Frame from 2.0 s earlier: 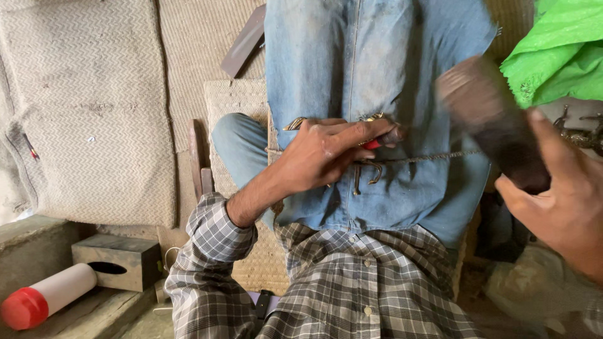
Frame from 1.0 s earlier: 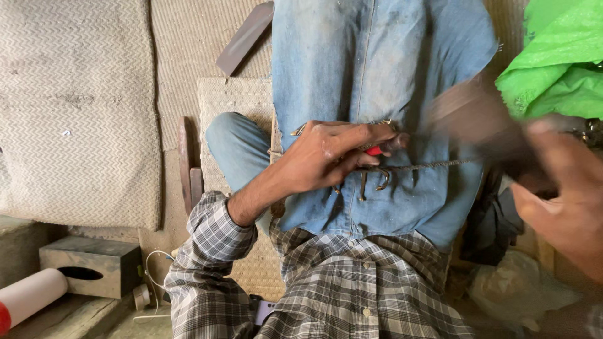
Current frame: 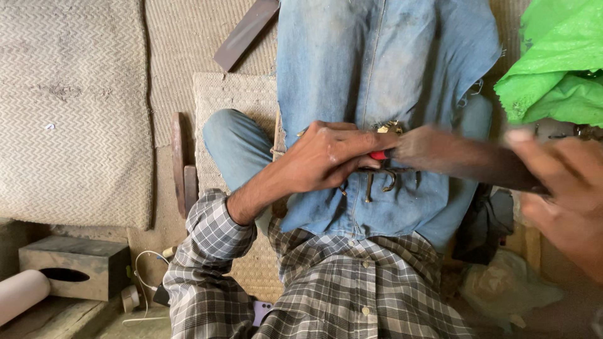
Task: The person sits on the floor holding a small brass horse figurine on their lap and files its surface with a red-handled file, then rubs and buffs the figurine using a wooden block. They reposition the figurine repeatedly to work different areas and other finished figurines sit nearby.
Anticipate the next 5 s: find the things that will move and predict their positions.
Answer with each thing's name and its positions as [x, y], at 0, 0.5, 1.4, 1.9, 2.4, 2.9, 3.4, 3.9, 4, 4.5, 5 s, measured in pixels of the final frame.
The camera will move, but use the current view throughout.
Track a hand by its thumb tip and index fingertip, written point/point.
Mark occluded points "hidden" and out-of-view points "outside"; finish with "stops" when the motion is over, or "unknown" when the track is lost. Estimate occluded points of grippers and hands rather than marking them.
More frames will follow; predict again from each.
red-handled metal tool: [383, 153] [380, 152] [366, 147] [361, 147] [349, 148] [305, 166] [321, 221] [337, 277] [301, 227] [284, 207] [272, 192]
dark wooden block mallet: [471, 160] [491, 143] [463, 134] [484, 117] [522, 121] [506, 153] [464, 230] [447, 244] stops
knotted rope: [400, 170] [400, 170] [400, 170] [400, 170] [400, 170] [400, 170] [400, 170] [382, 155] [381, 153] [391, 164] [364, 242]
left hand: [372, 165]/[390, 144] [364, 162]/[385, 140] [346, 159]/[369, 130] [347, 158]/[359, 134] [345, 160]/[350, 140] [330, 187]/[331, 168] outside [358, 314]/[363, 305] [331, 250]/[326, 251] [308, 134]/[302, 115] [287, 194]/[287, 186]
right hand: [522, 194]/[531, 135] [506, 180]/[528, 128] [491, 183]/[505, 126] [491, 171]/[501, 122] [509, 170]/[522, 134] [514, 172]/[530, 154] [449, 219]/[463, 203] [458, 150]/[472, 125] [451, 125]/[463, 106] [472, 32]/[479, 16] [457, 173]/[452, 152]

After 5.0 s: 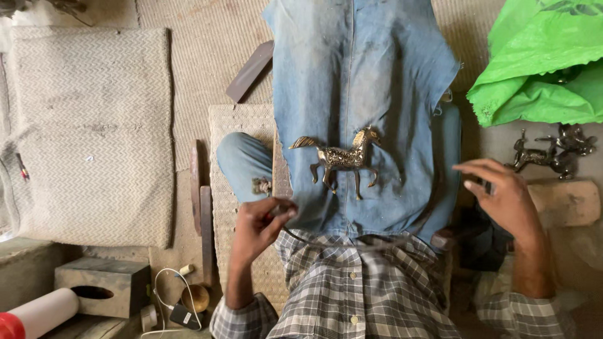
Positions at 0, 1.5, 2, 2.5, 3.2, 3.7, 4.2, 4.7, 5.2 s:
brass horse figurine: [343, 157] [331, 165] [323, 162] [324, 158] stops
red-handled metal tool: [280, 210] [291, 167] [273, 169] [276, 165] [259, 206] [248, 235] [283, 145] [312, 132] [289, 140]
knotted rope: [367, 240] [367, 240] [367, 240] [367, 240] [345, 245] [342, 235] [372, 152] [372, 143] [366, 156]
left hand: [294, 212]/[294, 205] [305, 165]/[312, 155] [287, 158]/[296, 153] [291, 155]/[297, 156] [297, 249]/[309, 245] [258, 233]/[256, 236] [294, 146]/[290, 137] [321, 130]/[320, 124] [294, 150]/[298, 131]
right hand: [458, 184]/[451, 164] [316, 225]/[298, 209] [353, 198]/[349, 188] [358, 193]/[355, 186] [406, 274]/[372, 250] [435, 243]/[430, 235] [469, 118]/[464, 105] [473, 89]/[463, 82] [484, 242]/[469, 205]

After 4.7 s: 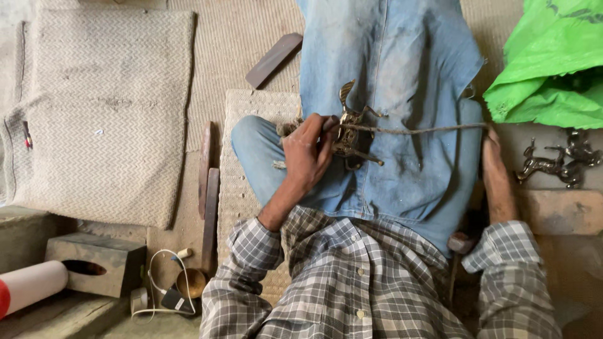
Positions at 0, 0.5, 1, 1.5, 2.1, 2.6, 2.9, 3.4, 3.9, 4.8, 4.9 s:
red-handled metal tool: [325, 126] [303, 131] [322, 157] [334, 151] [342, 156] [348, 158] [349, 162] [348, 168] [349, 168] [355, 165] [356, 166]
dark wooden block mallet: [458, 251] [458, 251] [521, 223] [527, 180] [484, 115] [490, 104] [425, 100] [417, 107] [419, 125] [416, 91] [409, 101]
left hand: [334, 125]/[334, 119] [307, 141]/[312, 124] [333, 169]/[321, 148] [347, 168]/[337, 131] [348, 172]/[344, 136] [351, 173]/[350, 137] [349, 175]/[350, 145] [349, 179]/[348, 151] [352, 178]/[349, 146] [360, 181]/[356, 146] [360, 182]/[356, 151]
right hand: [482, 102]/[471, 95] [483, 256]/[470, 217] [477, 240]/[489, 234] [491, 240]/[509, 217] [468, 211]/[486, 174] [474, 198]/[483, 171] [473, 195]/[466, 136] [478, 184]/[445, 140] [485, 182]/[451, 141] [480, 182]/[454, 125] [482, 180]/[455, 123]

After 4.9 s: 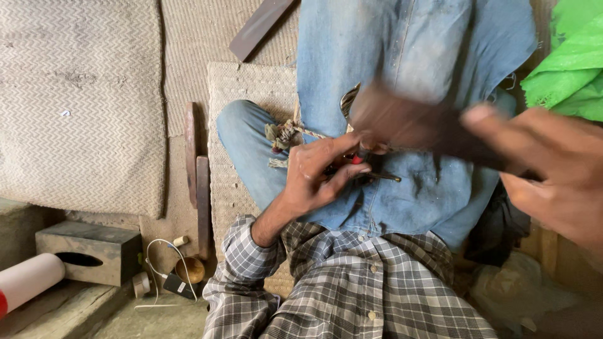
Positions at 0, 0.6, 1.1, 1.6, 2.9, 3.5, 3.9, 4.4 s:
red-handled metal tool: [360, 153] [353, 147] [383, 159] [381, 161] [382, 158] [379, 160] stops
dark wooden block mallet: [443, 130] [464, 122] [502, 161] [489, 184] [466, 164] [459, 169] [457, 164] [466, 161]
left hand: [364, 169]/[361, 137] [363, 164]/[360, 126] [372, 176]/[395, 144] [368, 173]/[394, 146] [367, 170]/[391, 143] [368, 174]/[389, 146] [368, 175]/[390, 145] [368, 177]/[384, 148]
right hand: [499, 172]/[480, 110] [502, 181]/[510, 116] [473, 200]/[521, 160] [494, 212]/[525, 198] [498, 193]/[524, 148] [495, 195]/[519, 149] [494, 195]/[539, 141] [498, 199]/[516, 178]

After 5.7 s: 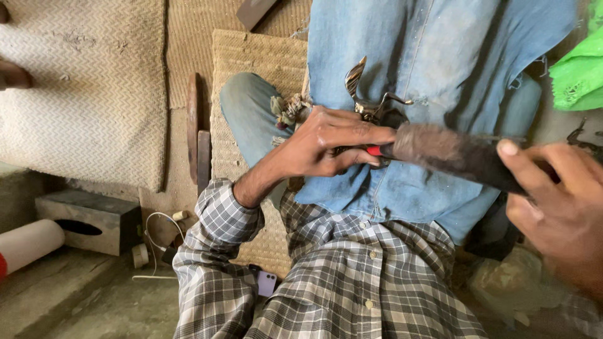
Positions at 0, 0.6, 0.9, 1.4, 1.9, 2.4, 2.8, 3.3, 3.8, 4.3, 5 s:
red-handled metal tool: [383, 151] [384, 138] [383, 140] [385, 121] [386, 137] [387, 141] [390, 139] [389, 141] [391, 138] [393, 141] [306, 100]
dark wooden block mallet: [466, 158] [480, 139] [485, 147] [536, 210] [531, 172] [452, 151] [534, 153] [453, 147] [472, 140] [478, 145] [518, 101]
knotted rope: [306, 105] [306, 105] [306, 105] [306, 105] [306, 105] [306, 105] [306, 105] [306, 105] [306, 105] [306, 105] [397, 129]
left hand: [372, 165]/[396, 135] [374, 158]/[394, 122] [375, 157]/[395, 126] [381, 142]/[393, 98] [367, 149]/[393, 117] [373, 151]/[399, 128] [375, 151]/[402, 126] [375, 152]/[401, 126] [375, 150]/[402, 123] [378, 153]/[406, 128] [313, 114]/[319, 87]
right hand: [523, 190]/[514, 147] [515, 188]/[531, 142] [511, 182]/[537, 135] [487, 190]/[526, 185] [476, 192]/[539, 176] [478, 186]/[495, 172] [484, 182]/[512, 164] [482, 180]/[498, 152] [484, 180]/[515, 148] [501, 178]/[526, 144] [465, 149]/[501, 124]

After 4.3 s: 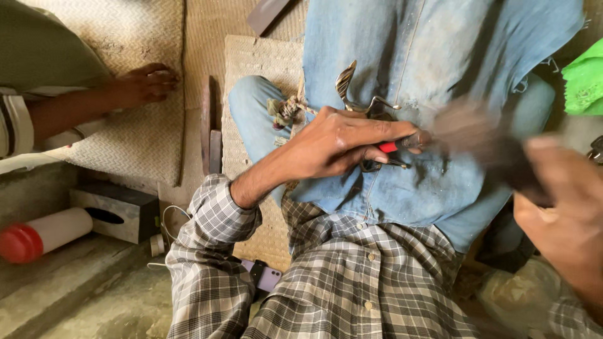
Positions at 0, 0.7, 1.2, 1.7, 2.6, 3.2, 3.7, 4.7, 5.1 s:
red-handled metal tool: [399, 144] [313, 102] [339, 98] [336, 99] [396, 158] [395, 157] [398, 159] [398, 121] [401, 123]
dark wooden block mallet: [495, 151] [537, 104] [482, 64] [472, 140] [540, 200] [473, 182] [538, 181] [554, 213] [574, 226]
knotted rope: [303, 108] [400, 131] [412, 126] [404, 153] [415, 164] stops
left hand: [384, 156]/[412, 131] [320, 116]/[325, 89] [333, 116]/[343, 85] [328, 115]/[340, 85] [380, 167]/[408, 141] [372, 163]/[411, 141] [366, 159]/[410, 145] [379, 126]/[408, 109] [385, 132]/[410, 115]
right hand: [519, 185]/[547, 150] [479, 154]/[519, 128] [466, 123]/[499, 89] [455, 173]/[496, 154] [472, 215]/[509, 206] [488, 214]/[520, 198] [490, 209]/[524, 191] [500, 205]/[558, 194] [536, 214]/[543, 221]

